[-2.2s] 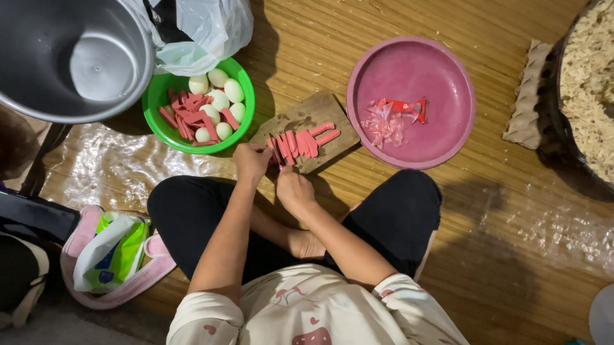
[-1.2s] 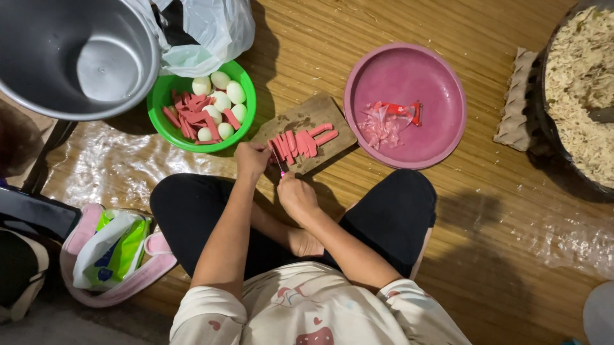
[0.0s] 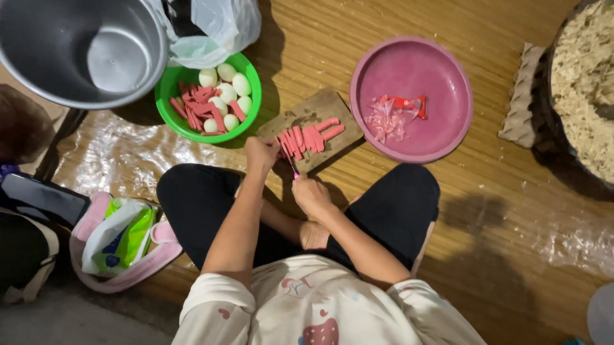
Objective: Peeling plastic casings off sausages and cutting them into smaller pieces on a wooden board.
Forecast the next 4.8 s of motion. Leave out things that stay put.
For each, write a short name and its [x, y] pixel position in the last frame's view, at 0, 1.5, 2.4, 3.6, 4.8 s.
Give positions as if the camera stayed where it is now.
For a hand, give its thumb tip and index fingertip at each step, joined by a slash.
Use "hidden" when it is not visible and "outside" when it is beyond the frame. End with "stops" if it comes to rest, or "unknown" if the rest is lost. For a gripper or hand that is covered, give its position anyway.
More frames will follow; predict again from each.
knife with pink handle: [293, 168] [350, 145] [349, 143] [346, 138] [343, 142]
bunch of pink sausage strips: [291, 143] [305, 132] [264, 113] [193, 104] [193, 104]
bunch of pink sausage strips: [312, 139] [312, 139] [312, 139] [308, 113] [290, 118]
left hand: [276, 144]/[275, 144] [325, 143]/[286, 113] [270, 118]/[270, 108] [310, 112]/[294, 114] [293, 127]/[290, 122]
right hand: [297, 180]/[303, 183] [349, 144]/[346, 155] [349, 142]/[345, 153] [344, 139]/[341, 151] [341, 142]/[339, 154]

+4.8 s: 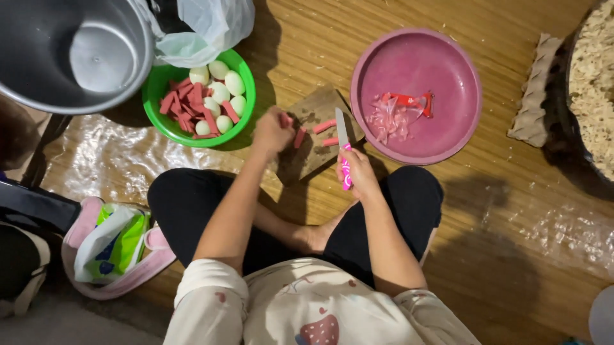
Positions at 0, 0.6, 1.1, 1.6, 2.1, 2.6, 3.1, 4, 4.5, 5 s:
knife with pink handle: [343, 148] [353, 140] [354, 141] [309, 147] [308, 147] [304, 148] [304, 147] [303, 143] [302, 147] [307, 154]
bunch of pink sausage strips: [287, 122] [223, 99] [191, 111] stops
pink sausage piece: [324, 126] [324, 126] [332, 120] [287, 127] [296, 130] stops
left hand: [291, 131]/[287, 125] [226, 107]/[224, 97] [322, 124]/[321, 126] [296, 133]/[281, 126] [294, 131]/[292, 132] [293, 131]/[292, 129] [297, 135]/[293, 121] stops
right hand: [341, 148]/[339, 160] [350, 142]/[347, 154] [353, 142]/[347, 152] [303, 159]/[305, 168] [305, 160]/[311, 166] [303, 163]/[309, 168] [302, 161]/[309, 166] [303, 158]/[308, 164] [303, 162]/[307, 168] [304, 167]/[311, 173]

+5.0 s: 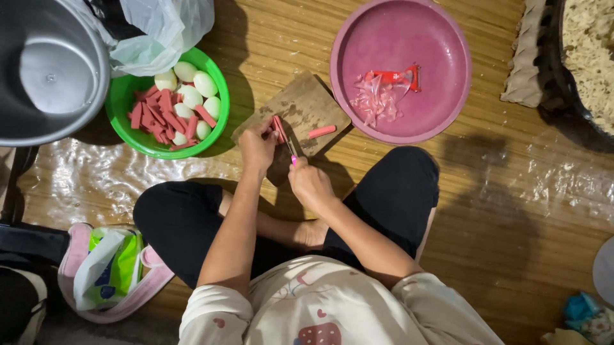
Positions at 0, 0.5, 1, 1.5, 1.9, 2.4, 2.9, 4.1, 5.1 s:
knife with pink handle: [292, 152] [288, 148] [286, 148] [285, 144] [284, 146] [297, 167] [310, 176] [289, 152] [277, 142]
pink sausage piece: [279, 129] [278, 128] [280, 128] [279, 128] [280, 128] [282, 129] hidden [156, 114] [156, 114]
pink sausage piece: [321, 131] [321, 131] [321, 131] [321, 131] [321, 131] [321, 131] [321, 131] [273, 133] [271, 130]
left hand: [278, 133]/[272, 119] [277, 134]/[272, 119] [275, 133]/[271, 121] [275, 134]/[271, 121] [274, 134]/[272, 121] [278, 133]/[274, 124] [287, 130]/[267, 106] [270, 135]/[270, 137] [268, 131]/[266, 131]
right hand: [291, 168]/[300, 172] [288, 165]/[297, 168] [286, 165]/[294, 169] [289, 161]/[292, 164] [291, 164]/[293, 167] [298, 184]/[306, 185] [315, 192]/[322, 195] [290, 166]/[300, 172] [280, 159]/[289, 163]

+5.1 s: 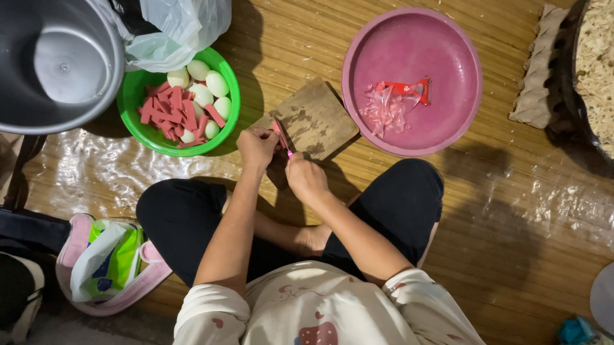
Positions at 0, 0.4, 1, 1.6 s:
knife with pink handle: [286, 147] [296, 162] [289, 156] [291, 161]
left hand: [277, 134]/[275, 134] [274, 134]/[274, 134] [271, 136]/[274, 134] [270, 139]/[268, 149]
right hand: [288, 163]/[296, 168] [298, 179]/[306, 184] [289, 169]/[299, 176] [293, 175]/[303, 180]

